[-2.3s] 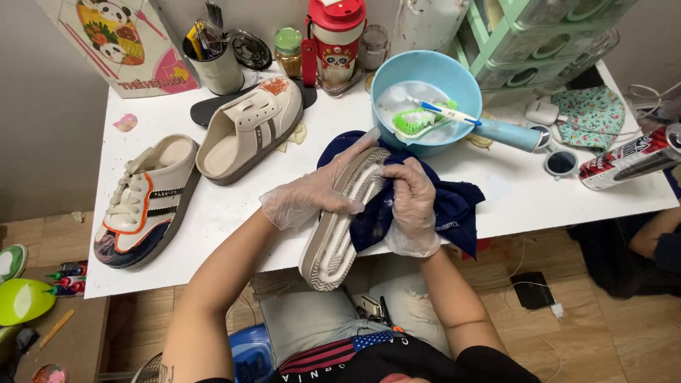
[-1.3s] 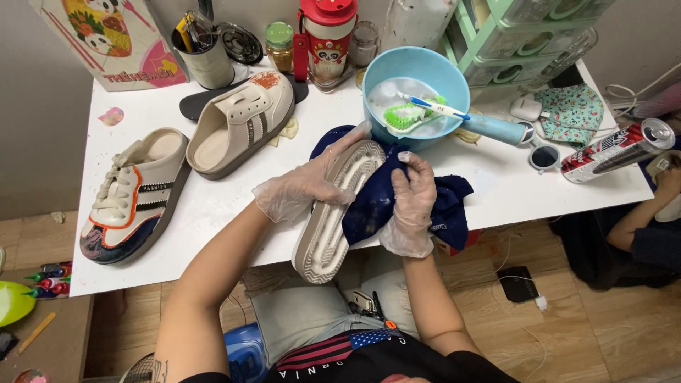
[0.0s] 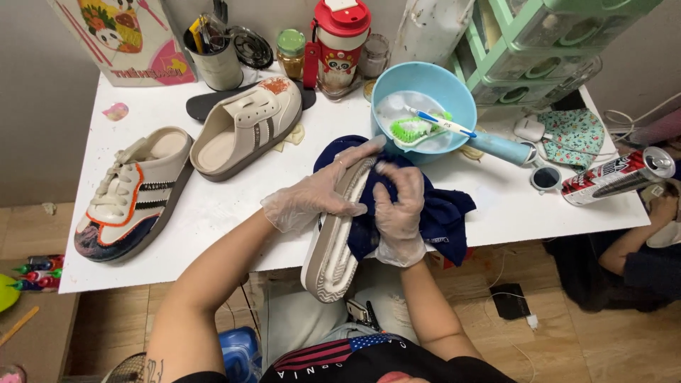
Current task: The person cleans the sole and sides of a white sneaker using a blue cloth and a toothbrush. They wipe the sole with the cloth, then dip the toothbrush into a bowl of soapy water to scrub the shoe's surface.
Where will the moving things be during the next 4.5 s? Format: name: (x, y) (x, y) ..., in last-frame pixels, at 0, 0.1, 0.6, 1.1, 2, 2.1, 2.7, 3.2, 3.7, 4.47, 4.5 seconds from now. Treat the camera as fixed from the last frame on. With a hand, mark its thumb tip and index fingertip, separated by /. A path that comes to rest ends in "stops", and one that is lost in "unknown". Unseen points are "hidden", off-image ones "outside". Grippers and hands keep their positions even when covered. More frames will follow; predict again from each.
dark blue cloth: (426, 209) (425, 207) (426, 207) (427, 206) (428, 212) (426, 210) (420, 206) (418, 205) (423, 212) (411, 204) (411, 202)
left hand: (370, 215)/(383, 140) (369, 213)/(382, 138) (366, 213)/(381, 140) (364, 207)/(379, 142) (368, 171)/(388, 151) (367, 170)/(386, 150) (365, 172)/(382, 147) (360, 174)/(381, 146) (361, 188)/(386, 157) (362, 176)/(380, 151) (362, 175)/(380, 152)
right hand: (376, 184)/(379, 166) (374, 179)/(387, 158) (376, 183)/(371, 169) (361, 173)/(371, 170) (367, 188)/(360, 177) (363, 190)/(362, 184) (361, 201)/(357, 192) (353, 219)/(347, 206) (360, 214)/(354, 202) (353, 226)/(348, 210) (354, 227)/(349, 212)

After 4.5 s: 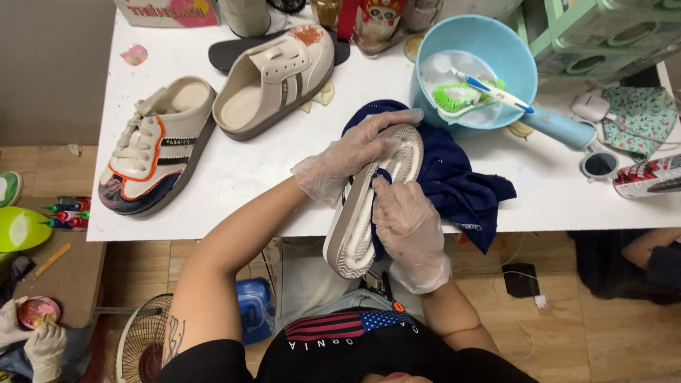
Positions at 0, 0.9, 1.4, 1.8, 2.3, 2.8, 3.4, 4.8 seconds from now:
white sneaker with ridged sole: (366, 201) (375, 200) (384, 210) (392, 213) (385, 207) (374, 211) (366, 206) (364, 195)
dark blue cloth: (449, 182) (466, 186) (465, 213) (460, 227) (478, 250) (459, 256) (446, 204) (448, 211)
left hand: (399, 149)/(420, 122) (420, 147)/(434, 115) (429, 153)/(416, 126) (442, 154)/(441, 156) (425, 158)/(421, 131) (416, 168)/(408, 134) (400, 151)/(405, 123) (398, 136)/(402, 120)
right hand: (382, 202)/(377, 186) (412, 231)/(394, 213) (531, 241)/(529, 233) (496, 259)/(465, 247) (507, 282)/(454, 255) (478, 321)/(464, 267) (369, 217)/(366, 210) (365, 227)/(385, 228)

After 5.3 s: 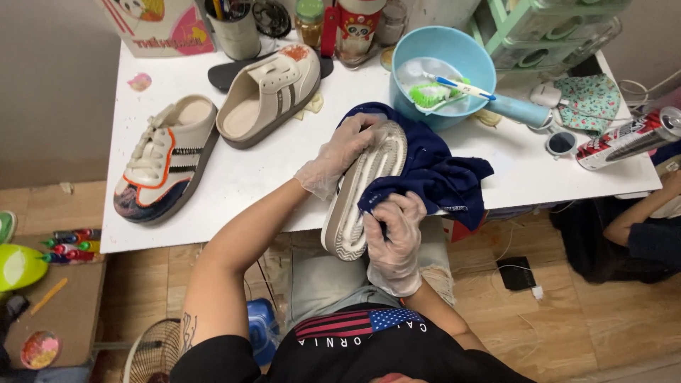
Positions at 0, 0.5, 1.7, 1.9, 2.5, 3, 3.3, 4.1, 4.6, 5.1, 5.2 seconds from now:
dark blue cloth: (430, 172) (417, 175) (426, 186) (426, 186) (427, 180) (430, 184) stops
left hand: (383, 131)/(385, 115) (386, 126)/(377, 117) (391, 135)/(376, 137) (391, 140)/(379, 138) (381, 124)/(373, 121) (384, 132)/(377, 122) (386, 122)/(377, 116) (382, 128)/(382, 113) stops
right hand: (364, 215)/(374, 219) (318, 252)/(365, 215) (346, 239)/(360, 222) (370, 234)/(370, 230) (352, 229)/(349, 212) (354, 251)/(341, 234) (349, 249)/(334, 231) (356, 245)/(338, 235) (367, 229)/(360, 233) (357, 242)/(356, 230) (363, 236)/(355, 227)

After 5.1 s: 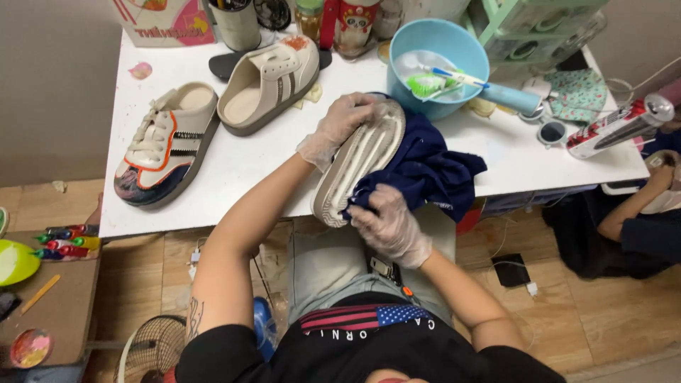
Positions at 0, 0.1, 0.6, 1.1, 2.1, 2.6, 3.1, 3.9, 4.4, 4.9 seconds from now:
dark blue cloth: (426, 165) (426, 165) (430, 169) (431, 169) (428, 151) (429, 153) (428, 160) stops
left hand: (381, 111)/(380, 99) (384, 112)/(383, 98) (382, 112)/(379, 102) (371, 113)/(372, 109) (376, 108)/(379, 102) (385, 104)/(381, 94) (382, 107)/(379, 94) (380, 107)/(378, 98) (383, 117)/(389, 109) (382, 121)/(391, 107)
right hand: (355, 221)/(354, 211) (361, 214)/(353, 206) (372, 201)/(354, 194) (384, 192)/(359, 188) (372, 170)/(373, 166) (361, 182)/(371, 170) (359, 202)/(357, 197) (385, 190)/(384, 185) (406, 172)/(408, 167) (372, 172)/(398, 162)

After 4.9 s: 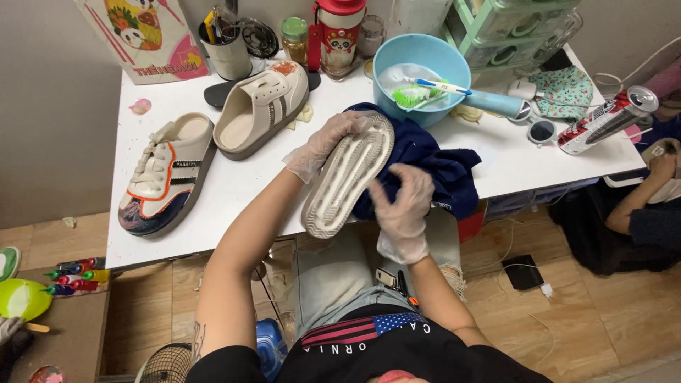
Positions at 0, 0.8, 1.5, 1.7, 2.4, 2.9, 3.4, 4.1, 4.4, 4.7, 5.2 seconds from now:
white sneaker with ridged sole: (348, 176) (347, 177) (355, 186) stops
dark blue cloth: (421, 166) (417, 170) (407, 169) (408, 165) (407, 163) (408, 160) (410, 161) (408, 164) (406, 170) (408, 163) (408, 162)
left hand: (371, 132)/(379, 118) (379, 132)/(388, 123) (376, 133)/(385, 133) (379, 130)/(386, 127) (376, 138)/(380, 127) (380, 137)/(383, 124) (375, 133)/(379, 123) stops
right hand: (366, 182)/(390, 170) (438, 194)/(452, 189) (416, 159)/(427, 147) (391, 152)/(385, 131) (399, 168)/(396, 157) (395, 180)/(392, 172) (395, 182)/(386, 175) (397, 188)/(400, 179) (433, 197)/(448, 193) (382, 203)/(394, 180) (361, 213)/(358, 205)

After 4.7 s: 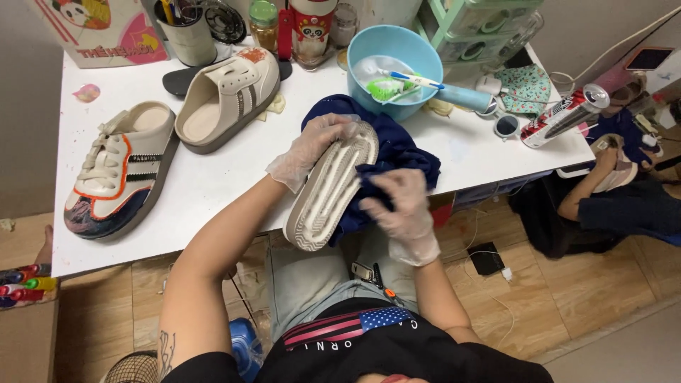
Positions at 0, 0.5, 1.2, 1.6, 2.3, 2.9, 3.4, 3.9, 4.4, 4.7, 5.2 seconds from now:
white sneaker with ridged sole: (331, 186) (328, 186) (322, 185) (328, 183) (326, 182) (328, 180) (325, 176) (322, 175) (310, 157) (312, 163) (329, 166)
dark blue cloth: (388, 162) (390, 162) (385, 161) (393, 165) (393, 165) (393, 165) (393, 165) (393, 165) (356, 142) (343, 129) (353, 132)
left hand: (350, 130)/(353, 121) (352, 128)/(354, 119) (354, 135)/(358, 126) (356, 131)/(359, 122) (359, 128)/(359, 118) (354, 123)/(353, 112) (351, 118)/(352, 109) (339, 119)/(343, 113) (307, 103)/(342, 104) (319, 98)/(343, 96) (342, 99)/(344, 100)
right hand: (361, 202)/(372, 178) (340, 213)/(337, 204) (322, 223)/(325, 201) (326, 201)/(334, 193) (334, 204)/(335, 184) (329, 200)/(343, 161) (368, 165)/(373, 151) (377, 218)/(387, 179) (313, 190)/(332, 157) (355, 172)/(338, 163) (429, 103)/(424, 91)

